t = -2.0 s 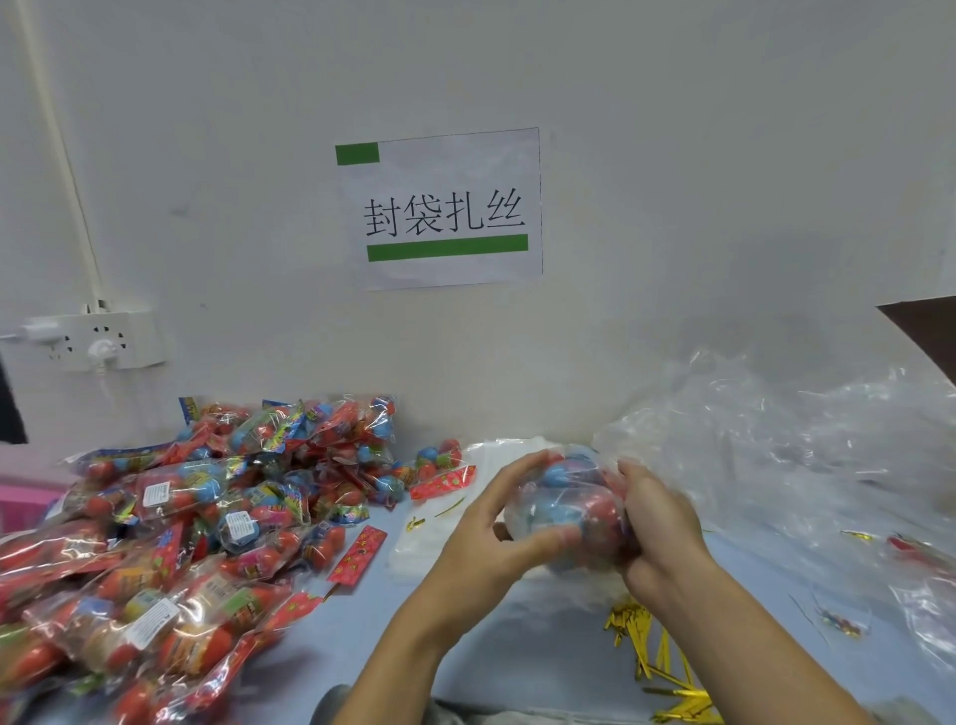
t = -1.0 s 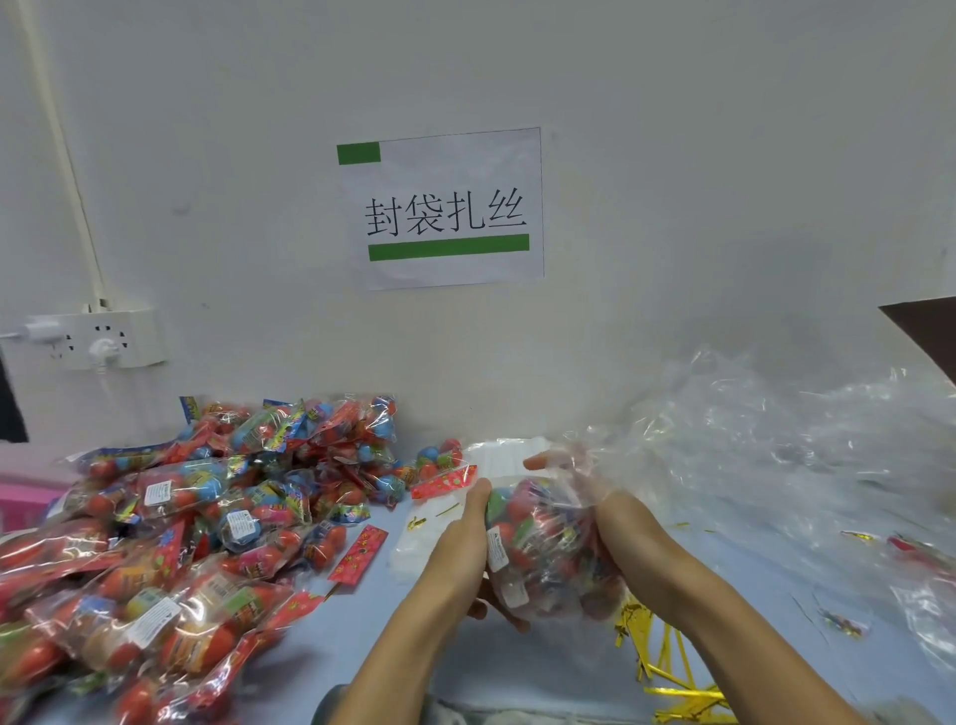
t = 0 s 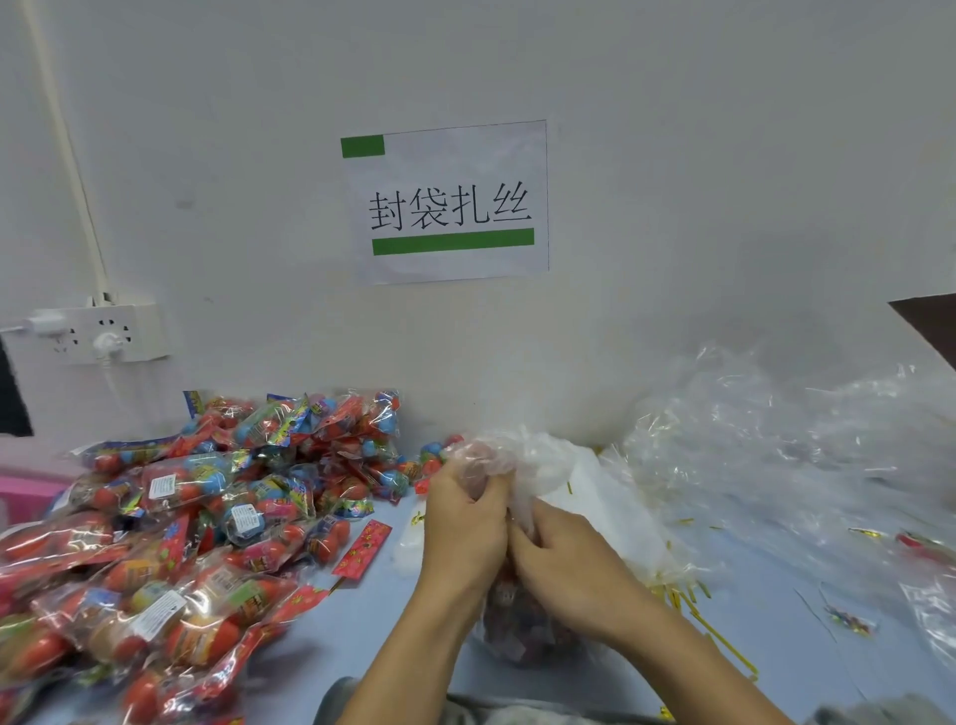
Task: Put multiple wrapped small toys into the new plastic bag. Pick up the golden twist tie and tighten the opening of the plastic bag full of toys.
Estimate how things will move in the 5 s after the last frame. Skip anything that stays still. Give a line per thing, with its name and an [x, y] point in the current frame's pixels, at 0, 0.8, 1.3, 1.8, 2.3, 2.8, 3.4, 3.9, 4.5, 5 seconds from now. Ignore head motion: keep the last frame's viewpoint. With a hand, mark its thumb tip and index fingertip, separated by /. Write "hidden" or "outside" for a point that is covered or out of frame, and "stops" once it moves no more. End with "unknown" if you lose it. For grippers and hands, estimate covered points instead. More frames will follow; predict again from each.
left hand: [499, 472]/[518, 457] [520, 500]/[539, 516] [521, 475]/[539, 491] [518, 483]/[535, 497] [529, 488]/[555, 497] [528, 468]/[544, 506] stops
right hand: [497, 508]/[514, 554] [528, 493]/[503, 505] [516, 488]/[506, 498] [497, 507]/[490, 534] [518, 511]/[494, 520] [660, 597]/[675, 588] [677, 636]/[699, 609] [666, 587]/[665, 558] [669, 619]/[690, 583] [662, 587]/[673, 570]

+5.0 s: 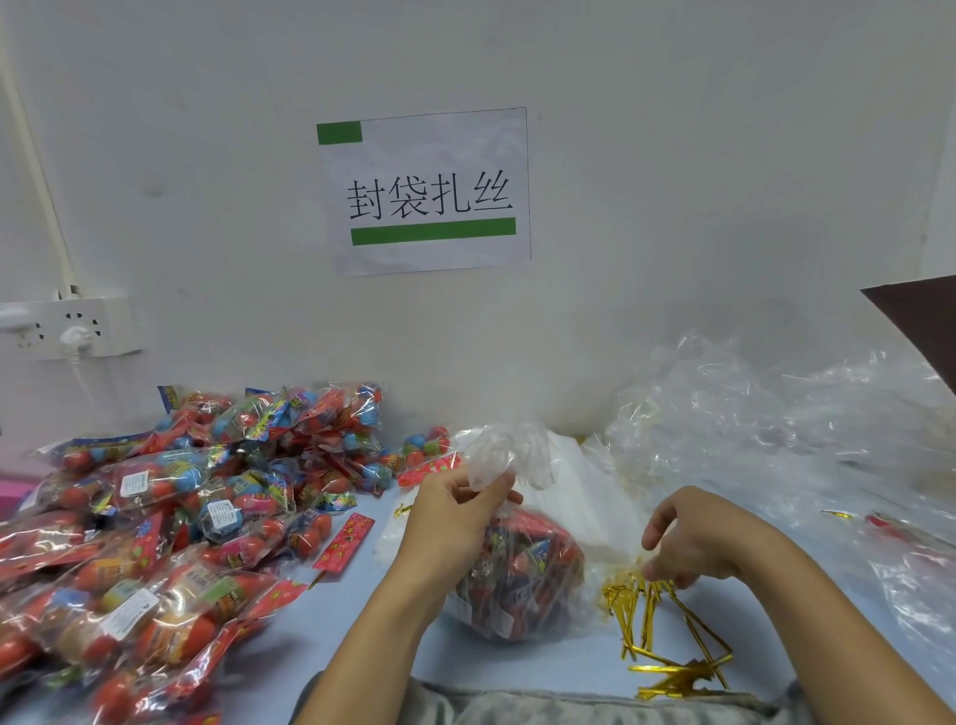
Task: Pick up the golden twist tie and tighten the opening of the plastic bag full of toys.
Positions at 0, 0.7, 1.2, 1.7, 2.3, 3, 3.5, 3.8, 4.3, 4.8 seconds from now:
clear plastic bag filled with wrapped toys: [517, 564] [517, 563] [518, 562] [520, 562] [512, 563] [513, 563] [517, 562] [527, 567] [530, 572] [531, 579]
golden twist tie: [692, 626] [697, 632] [674, 604] [560, 460] [502, 484] [503, 478] hidden hidden hidden hidden
left hand: [507, 460]/[524, 492] [508, 460]/[527, 489] [509, 460]/[525, 492] [516, 461]/[526, 495] [493, 463]/[505, 491] [495, 462]/[512, 473] [496, 466]/[513, 476] [520, 470]/[533, 478] stops
right hand: [642, 572]/[653, 555] [673, 618]/[714, 591] [656, 570]/[675, 555] [578, 443]/[573, 451] [507, 476]/[503, 477] [507, 477]/[497, 482] [523, 480]/[499, 487] [519, 483]/[519, 509] [515, 504]/[513, 502] [500, 489]/[509, 509]

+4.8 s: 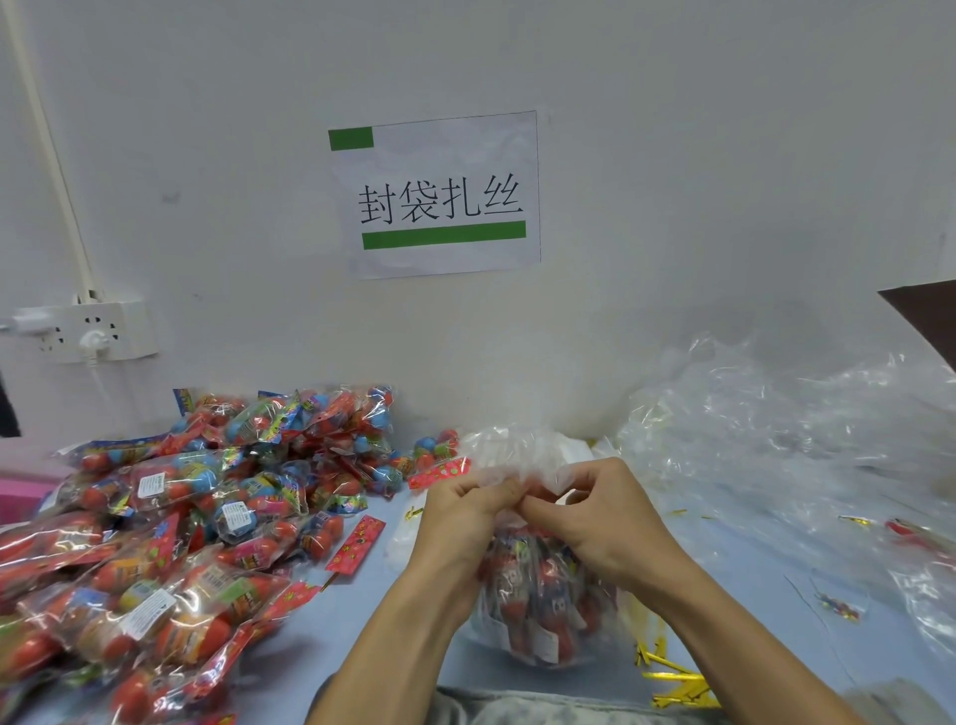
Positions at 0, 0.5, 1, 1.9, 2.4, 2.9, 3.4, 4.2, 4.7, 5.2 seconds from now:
clear plastic bag filled with wrapped toys: [544, 583] [545, 583] [562, 572] [557, 571] [556, 574] [556, 573] [552, 579] [536, 569] [522, 568] [539, 555]
golden twist tie: hidden hidden [540, 490] [536, 492] [534, 492] [539, 491] [543, 494] [527, 480] [521, 484] [538, 471]
left hand: [525, 481]/[542, 483] [533, 477]/[554, 478] [542, 517]/[535, 487] [525, 492]/[540, 488] [527, 483]/[540, 481] [531, 480]/[537, 483] [529, 481]/[544, 488] [519, 478]/[530, 502] [508, 486]/[523, 512] [536, 476]/[536, 474]
right hand: [512, 493]/[521, 513] [518, 487]/[519, 522] [551, 481]/[550, 508] [544, 481]/[537, 513] [541, 477]/[537, 511] [539, 479]/[534, 504] [535, 475]/[538, 515] [527, 464]/[523, 477] [522, 470]/[518, 481] [537, 452]/[531, 465]

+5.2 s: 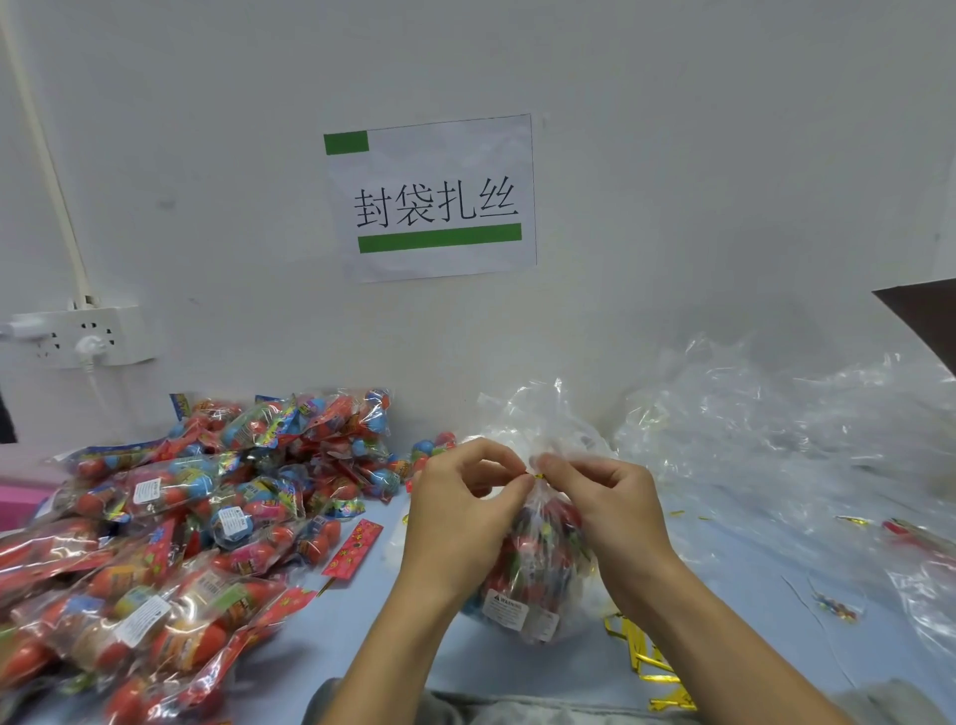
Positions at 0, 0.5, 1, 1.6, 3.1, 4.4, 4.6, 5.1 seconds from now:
clear plastic bag filled with wrapped toys: [535, 558] [539, 558] [543, 558] [542, 563] [511, 582] [545, 566] stops
left hand: [532, 478]/[531, 477] [525, 486]/[539, 471] [517, 476]/[538, 465] [518, 487]/[514, 466] [498, 504]/[511, 518] [528, 486]/[533, 490] [526, 484]/[530, 490] [518, 472]/[527, 476]
right hand: [532, 455]/[527, 468] [526, 460]/[520, 475] [538, 455]/[526, 467] [535, 460]/[527, 473] [507, 488]/[496, 498] [536, 466]/[529, 472] [535, 461]/[529, 472] [532, 467]/[524, 480]

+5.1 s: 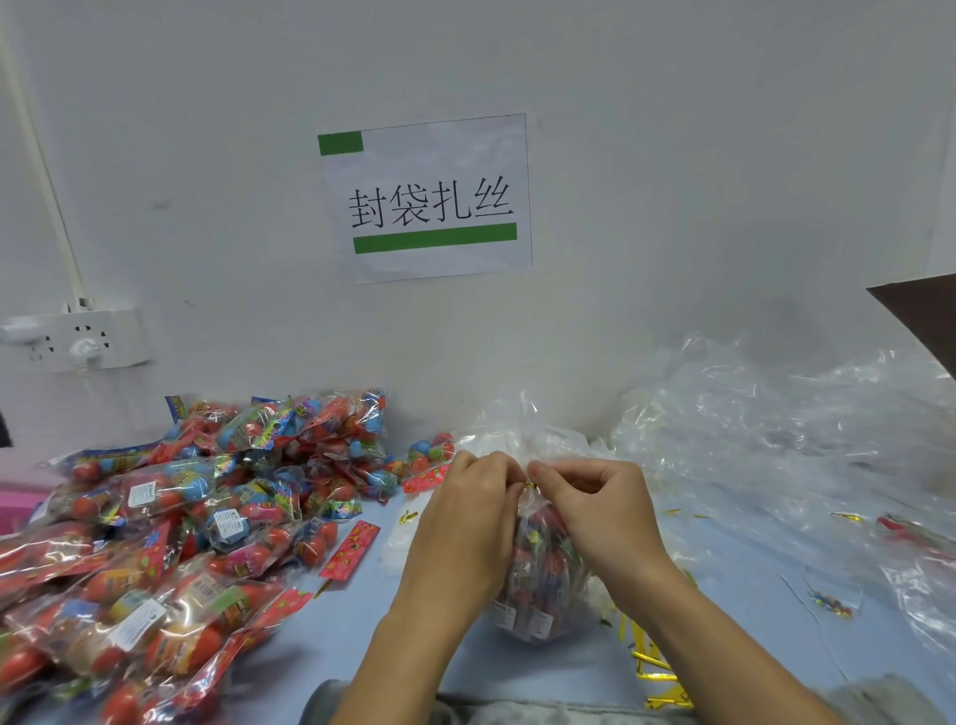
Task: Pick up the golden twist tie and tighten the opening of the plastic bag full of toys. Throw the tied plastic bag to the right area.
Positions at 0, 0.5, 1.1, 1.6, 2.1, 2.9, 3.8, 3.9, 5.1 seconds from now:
clear plastic bag filled with wrapped toys: [542, 562] [543, 565] [581, 568] [581, 548] [576, 526] [499, 495] outside outside hidden
golden twist tie: [532, 484] [535, 484] [549, 479] [561, 474] [587, 449] hidden hidden hidden hidden
left hand: [514, 472]/[523, 475] [524, 474]/[536, 489] [577, 491]/[578, 507] [577, 494]/[568, 464] [580, 485]/[551, 437] [447, 423]/[479, 442] [442, 451]/[476, 438] [497, 481]/[497, 473] [523, 514]/[564, 512]
right hand: [528, 466]/[520, 480] [533, 466]/[528, 474] [555, 459]/[550, 480] [561, 444]/[554, 458] [593, 429]/[588, 441] [524, 452]/[518, 462] [912, 108]/[852, 181] [789, 200]/[759, 224] [699, 424]/[644, 393]

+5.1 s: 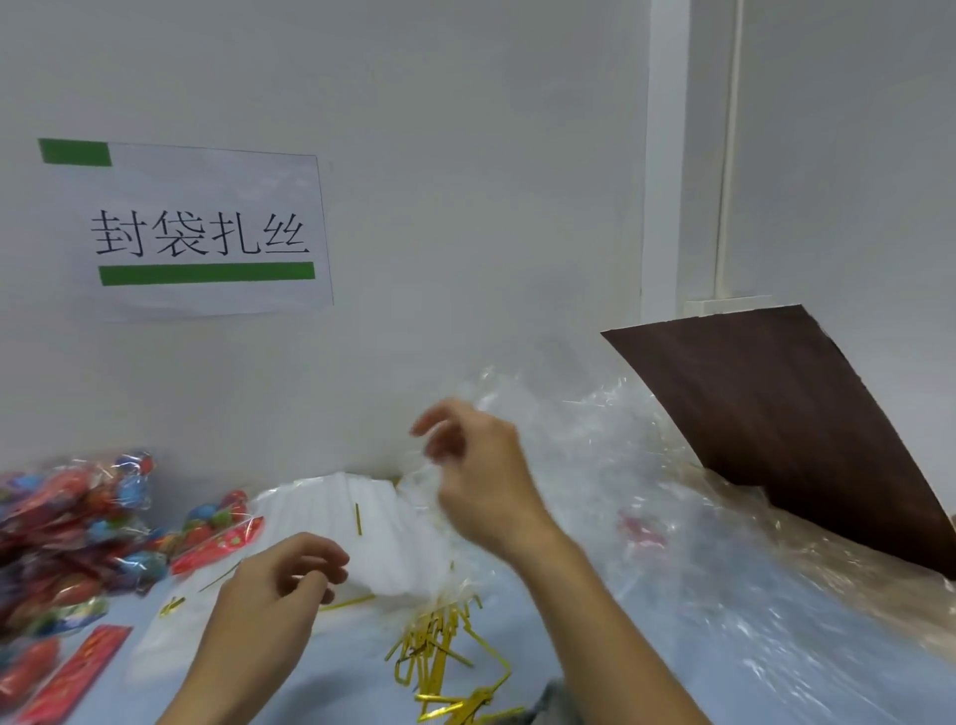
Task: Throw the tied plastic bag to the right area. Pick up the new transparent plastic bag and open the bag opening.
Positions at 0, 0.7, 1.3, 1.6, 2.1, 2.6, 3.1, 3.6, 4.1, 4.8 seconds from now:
empty transparent plastic bag: hidden [256, 506] [322, 578] [318, 625] [307, 600] [281, 617] [307, 607] [314, 607] [302, 584] [327, 585]
left hand: [304, 578]/[346, 567] [220, 527]/[220, 543] [332, 626]/[315, 643] [281, 642]/[282, 632] [286, 630]/[286, 589] [168, 669]/[168, 624] [245, 642]/[240, 618] [294, 594]/[285, 546] [261, 590]/[239, 528] [292, 607]/[287, 548]
right hand: [465, 461]/[417, 437] [270, 534]/[266, 518] [348, 615]/[326, 613] [338, 604]/[326, 623] [314, 633]/[295, 592] [376, 581]/[364, 575] [345, 606]/[344, 610] [335, 613]/[333, 587] [360, 584]/[351, 570] [382, 575]/[374, 535]

